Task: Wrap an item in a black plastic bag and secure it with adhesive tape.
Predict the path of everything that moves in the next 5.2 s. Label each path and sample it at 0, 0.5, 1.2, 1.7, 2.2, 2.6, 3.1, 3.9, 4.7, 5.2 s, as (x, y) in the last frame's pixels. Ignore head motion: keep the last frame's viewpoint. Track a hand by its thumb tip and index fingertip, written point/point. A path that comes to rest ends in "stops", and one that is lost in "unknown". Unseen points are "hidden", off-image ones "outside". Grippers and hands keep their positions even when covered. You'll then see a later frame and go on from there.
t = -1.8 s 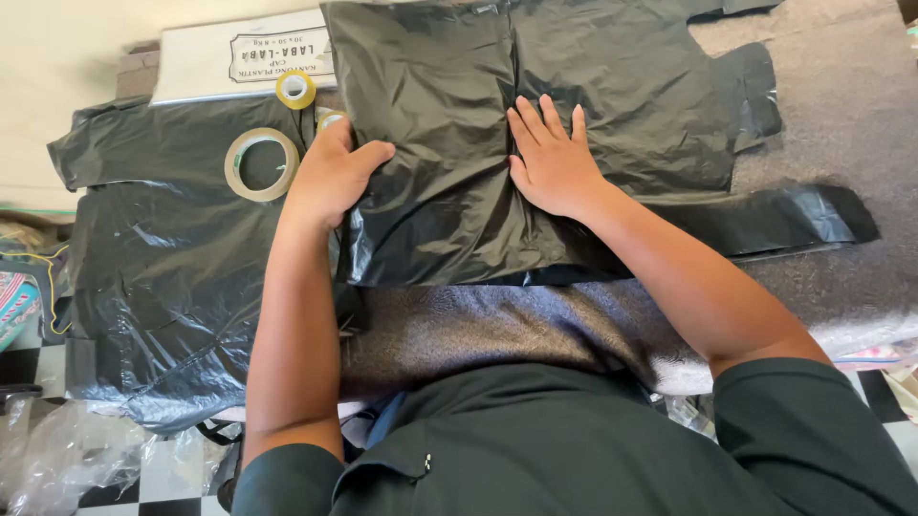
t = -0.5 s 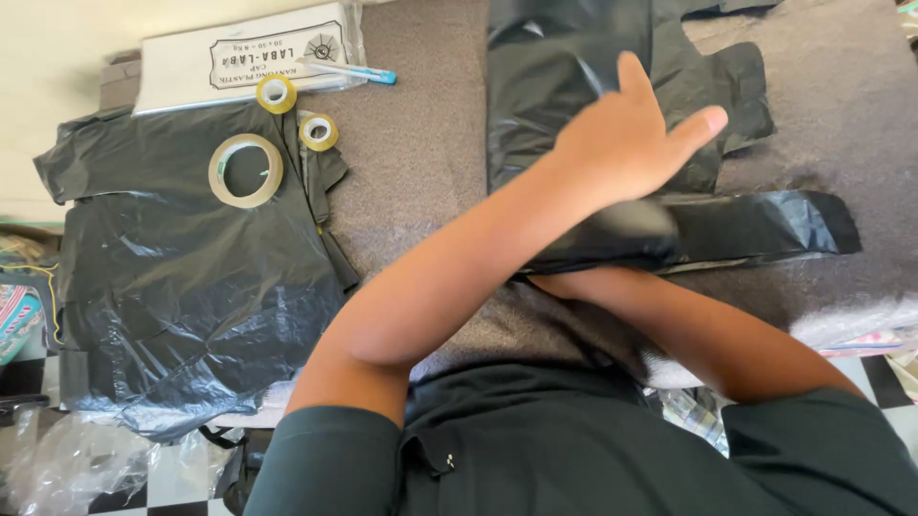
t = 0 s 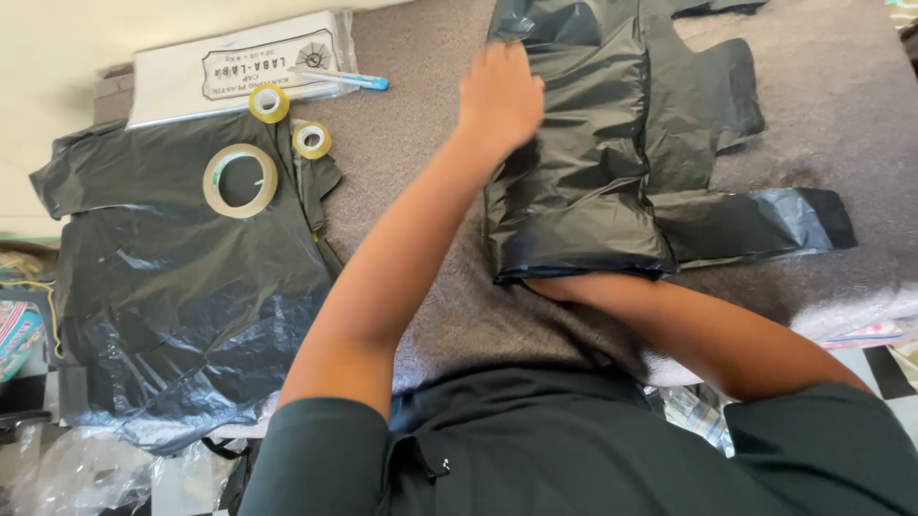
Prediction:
black plastic bag with item inside: (595, 151) (601, 150) (577, 152) (572, 148) (573, 153) (579, 148) (573, 151) stops
left hand: (535, 76)/(518, 58) outside (459, 1)/outside (627, 73)/(597, 49) (618, 85)/(581, 9) (616, 90)/(586, 15) (649, 158)/(593, 63) (512, 36)/outside (514, 39)/(502, 4) (492, 27)/outside
right hand: (520, 273)/(523, 239) (616, 292)/(625, 269) (611, 300)/(624, 292) (529, 298)/(556, 297) (542, 339)/(546, 306) outside (587, 38)/(582, 13) (496, 77)/(523, 26) (503, 79)/(523, 44) (514, 72)/(525, 41)

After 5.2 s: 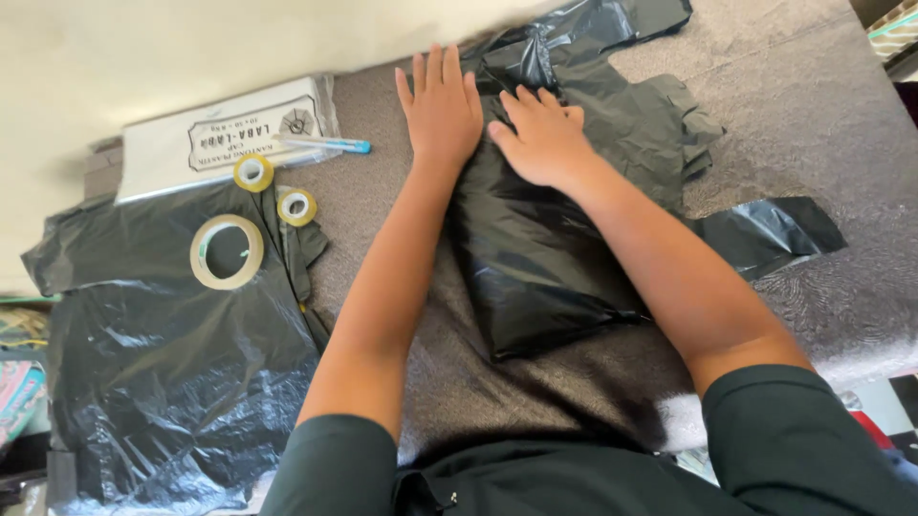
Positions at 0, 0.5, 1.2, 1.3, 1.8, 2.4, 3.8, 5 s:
black plastic bag with item inside: (556, 193) (550, 191) (550, 192) (548, 192) (547, 186) (547, 192) (552, 194) (489, 257)
left hand: (469, 77)/(452, 47) (625, 272)/(613, 200) (625, 241)/(593, 163) (642, 283)/(620, 196) (626, 361)/(635, 256) (581, 213)/(586, 192) (559, 149)/(548, 110) (421, 252)/(399, 219)
right hand: (492, 123)/(502, 89) (569, 65)/(555, 48) (558, 108)/(547, 71) (554, 114)/(545, 79) (554, 113)/(547, 77) (552, 112)/(546, 78) (467, 347)/(482, 265) (547, 221)/(544, 178)

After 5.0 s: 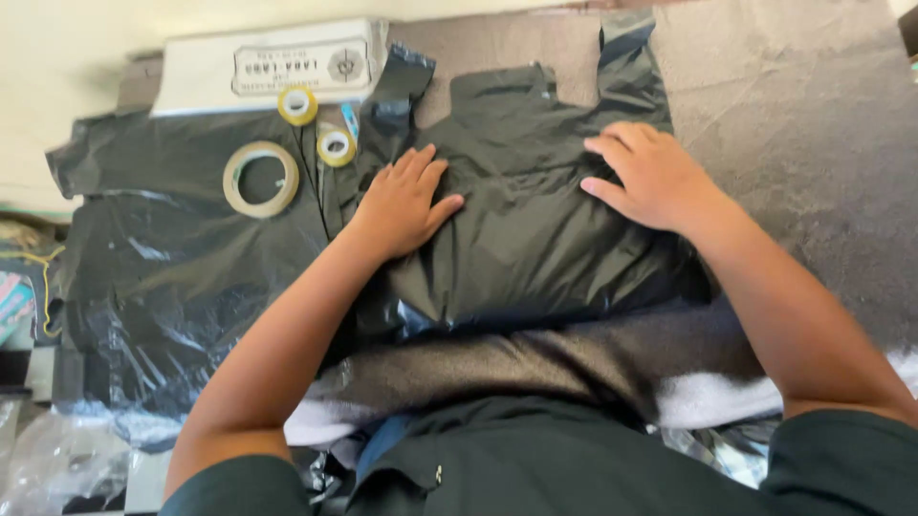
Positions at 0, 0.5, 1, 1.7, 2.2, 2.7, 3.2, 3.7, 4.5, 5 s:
left hand: (459, 200)/(441, 166) (440, 198)/(422, 193) (513, 81)/(502, 42) (517, 79)/(509, 62) (644, 140)/(636, 159) (654, 147)/(650, 149) (670, 131)/(661, 146) (593, 122)/(603, 116) (455, 209)/(445, 176) (406, 42)/(383, 18)
right hand: (587, 187)/(590, 145) (604, 188)/(614, 165) (582, 103)/(582, 90) (636, 93)/(674, 55) (681, 98)/(682, 114) (701, 143)/(688, 148) (692, 135)/(696, 168) (694, 132)/(693, 142) (564, 197)/(559, 174) (567, 201)/(556, 174)

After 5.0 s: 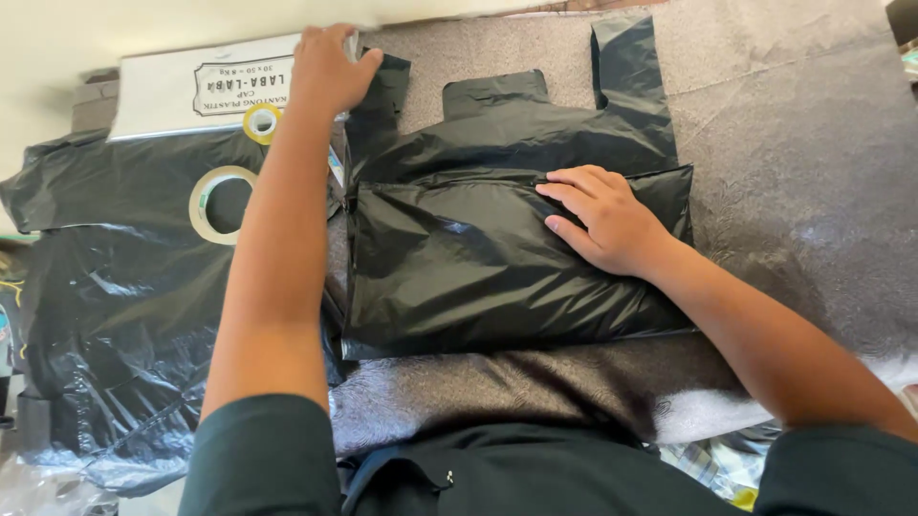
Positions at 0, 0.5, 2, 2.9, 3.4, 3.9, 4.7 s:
left hand: (376, 54)/(351, 28) (350, 34)/(330, 30) (371, 359)/(359, 353) (370, 371)/(343, 331) (365, 355)/(358, 362) (409, 292)/(384, 246) (463, 226)/(458, 177)

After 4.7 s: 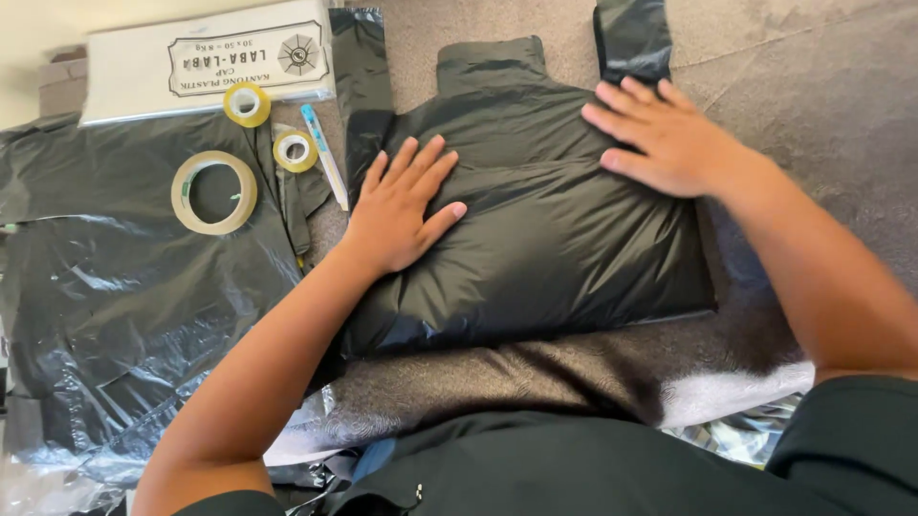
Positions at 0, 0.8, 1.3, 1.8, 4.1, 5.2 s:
black plastic bag with item inside: (524, 215) (519, 216) (520, 223) (517, 203) (522, 229) (522, 244)
left hand: (459, 209)/(453, 156) (392, 54)/(369, 40) (348, 31)/(346, 22) (416, 67)/(413, 76) (269, 149)/(272, 152) (329, 181)/(359, 168)
right hand: (597, 156)/(579, 109) (632, 13)/outside unknown

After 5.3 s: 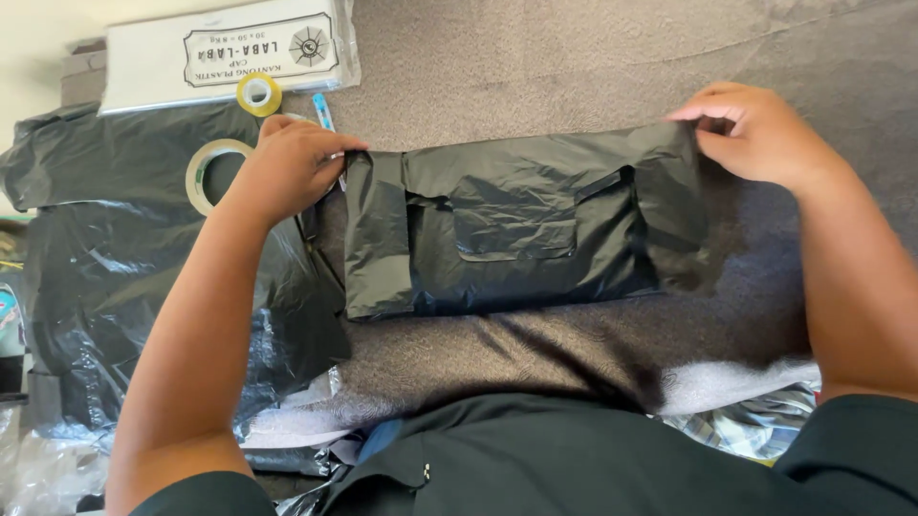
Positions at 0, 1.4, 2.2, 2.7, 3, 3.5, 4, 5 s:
black plastic bag with item inside: (524, 222) (526, 191) stops
left hand: (340, 158)/(364, 151) (441, 186)/(440, 139) (509, 251)/(508, 158) (510, 250)/(510, 161) (509, 250)/(509, 162) (509, 250)/(509, 165) (510, 249)/(509, 167) (399, 138)/(369, 165)
right hand: (701, 130)/(664, 121) (607, 175)/(582, 152) (558, 243)/(534, 166) stops

